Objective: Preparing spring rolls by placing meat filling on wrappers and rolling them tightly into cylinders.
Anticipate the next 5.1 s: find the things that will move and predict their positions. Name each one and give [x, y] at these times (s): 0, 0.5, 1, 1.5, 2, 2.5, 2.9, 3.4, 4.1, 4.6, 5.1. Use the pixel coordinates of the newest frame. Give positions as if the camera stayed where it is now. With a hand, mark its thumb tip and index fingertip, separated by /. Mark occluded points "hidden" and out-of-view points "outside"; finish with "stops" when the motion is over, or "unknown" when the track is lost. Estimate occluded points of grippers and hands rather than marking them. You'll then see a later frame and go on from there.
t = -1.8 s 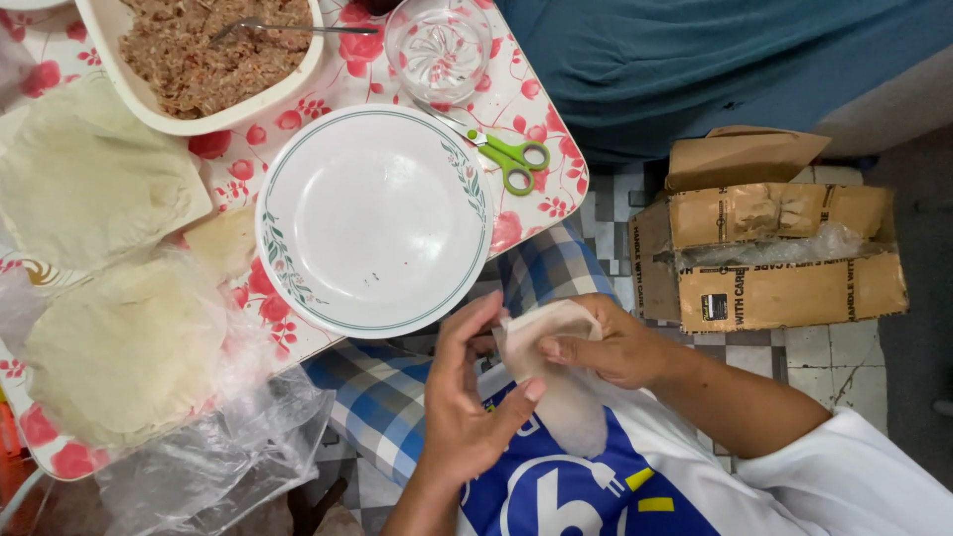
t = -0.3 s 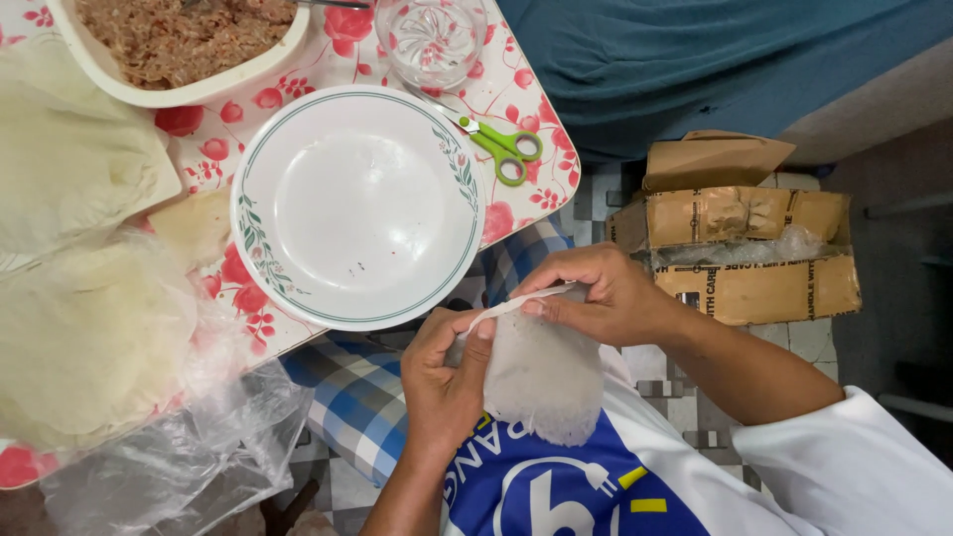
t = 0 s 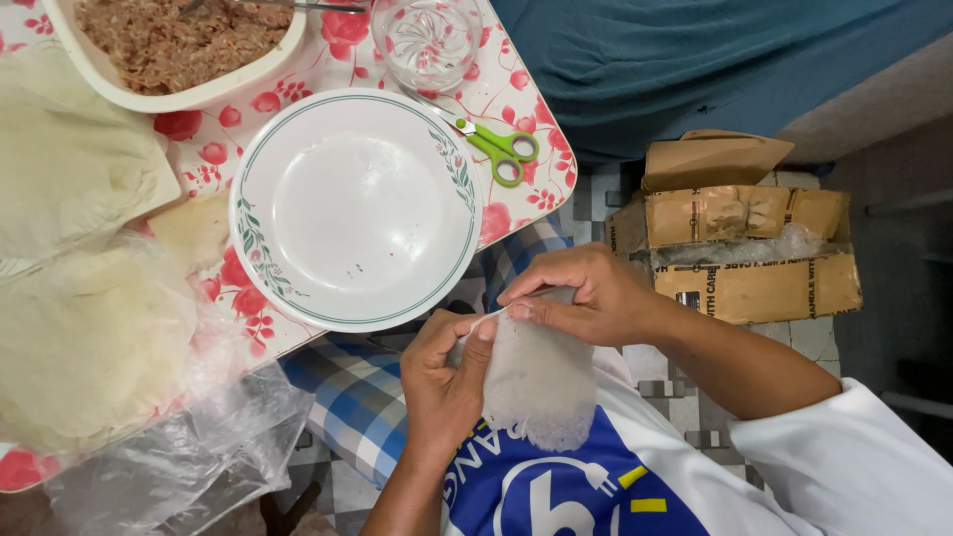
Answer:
thin round spring roll wrapper: [539, 377] [536, 383] [444, 353] [384, 286] [327, 277] [285, 276] [353, 233] [361, 233] [349, 224] [357, 219] [360, 217]
left hand: [490, 326]/[501, 321] [486, 330]/[492, 321] [384, 268]/[389, 276] [328, 210]/[322, 216] [264, 201]/[252, 207] [235, 196]/[217, 191] [321, 161]/[300, 171] [322, 170]/[288, 185] [319, 161]/[294, 169] [324, 162]/[297, 168] [315, 164]/[307, 160]
right hand: [516, 311]/[502, 304] [498, 310]/[491, 314] [433, 275]/[432, 274] [379, 207]/[378, 210] [305, 191]/[305, 197] [252, 204]/[265, 212] [345, 164]/[359, 170] [361, 163]/[371, 170] [355, 227]/[343, 213] [373, 197]/[352, 196] [393, 201]/[372, 194]

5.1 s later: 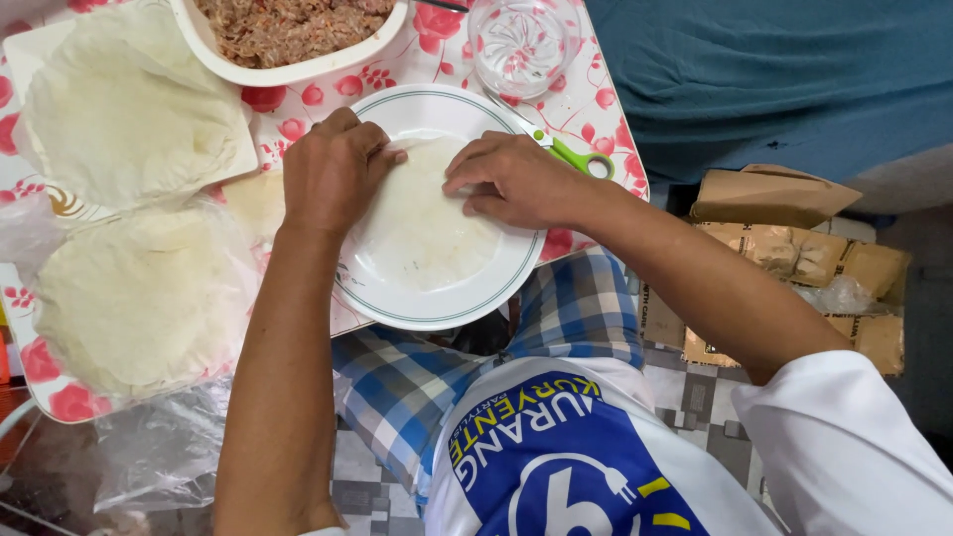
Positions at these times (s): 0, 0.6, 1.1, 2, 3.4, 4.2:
right hand: [467, 203]/[449, 193] [494, 240]/[467, 219] [485, 238]/[472, 225] [460, 231]/[463, 223] [502, 203]/[466, 211] [490, 217]/[477, 219]

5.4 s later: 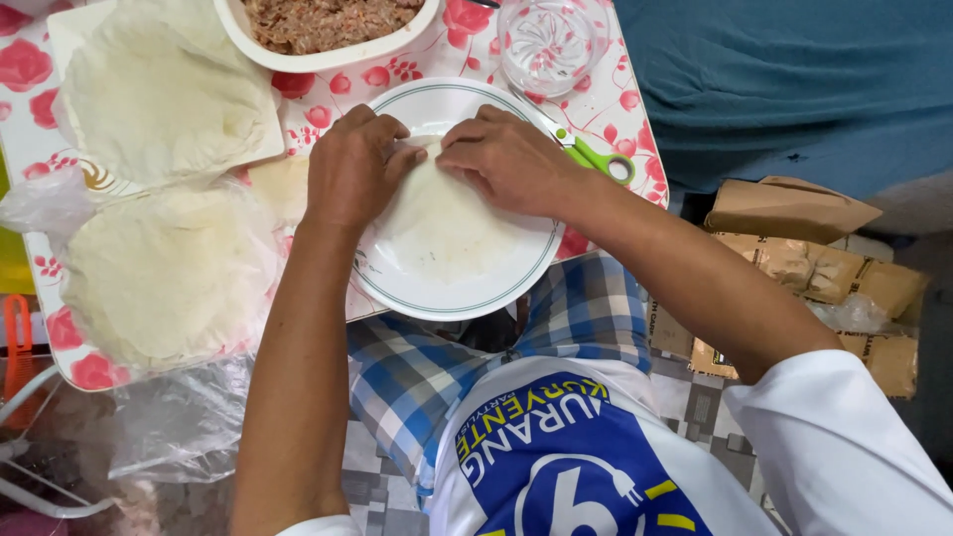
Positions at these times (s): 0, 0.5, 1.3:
left hand: [410, 147]/[404, 135] [406, 178]/[406, 168] [363, 181]/[374, 195]
right hand: [454, 169]/[445, 169] [439, 160]/[433, 150] [429, 173]/[417, 143]

